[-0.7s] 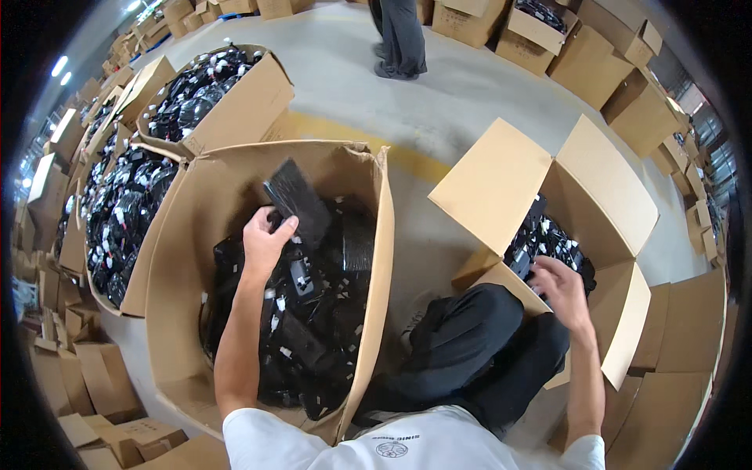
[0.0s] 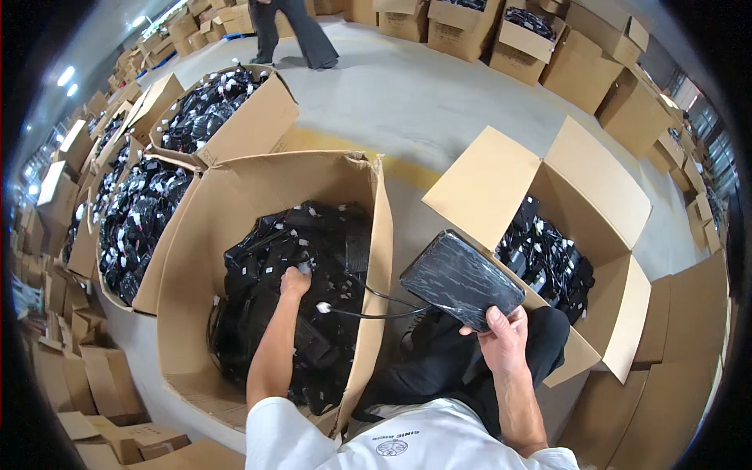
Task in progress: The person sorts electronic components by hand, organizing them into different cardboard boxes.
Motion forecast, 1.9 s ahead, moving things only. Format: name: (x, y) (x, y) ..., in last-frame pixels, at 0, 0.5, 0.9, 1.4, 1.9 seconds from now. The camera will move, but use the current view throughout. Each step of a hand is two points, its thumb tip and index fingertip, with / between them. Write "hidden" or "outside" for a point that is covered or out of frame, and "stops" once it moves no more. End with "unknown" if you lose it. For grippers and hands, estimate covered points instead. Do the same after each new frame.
black display unit with cable: (462, 280) (475, 304) (479, 263) (511, 272) (545, 252)
black display unit with cable: (302, 269) (307, 251) (399, 290) (499, 294) (537, 267)
left hand: (311, 270)/(299, 276) (313, 267)/(299, 257) (375, 319)/(386, 254) (486, 291)/(495, 236) (537, 239)/(528, 214)
right hand: (492, 308)/(481, 291) (500, 326)/(493, 312) (508, 290)/(496, 265) (511, 317)/(516, 282) (546, 301)/(542, 269)

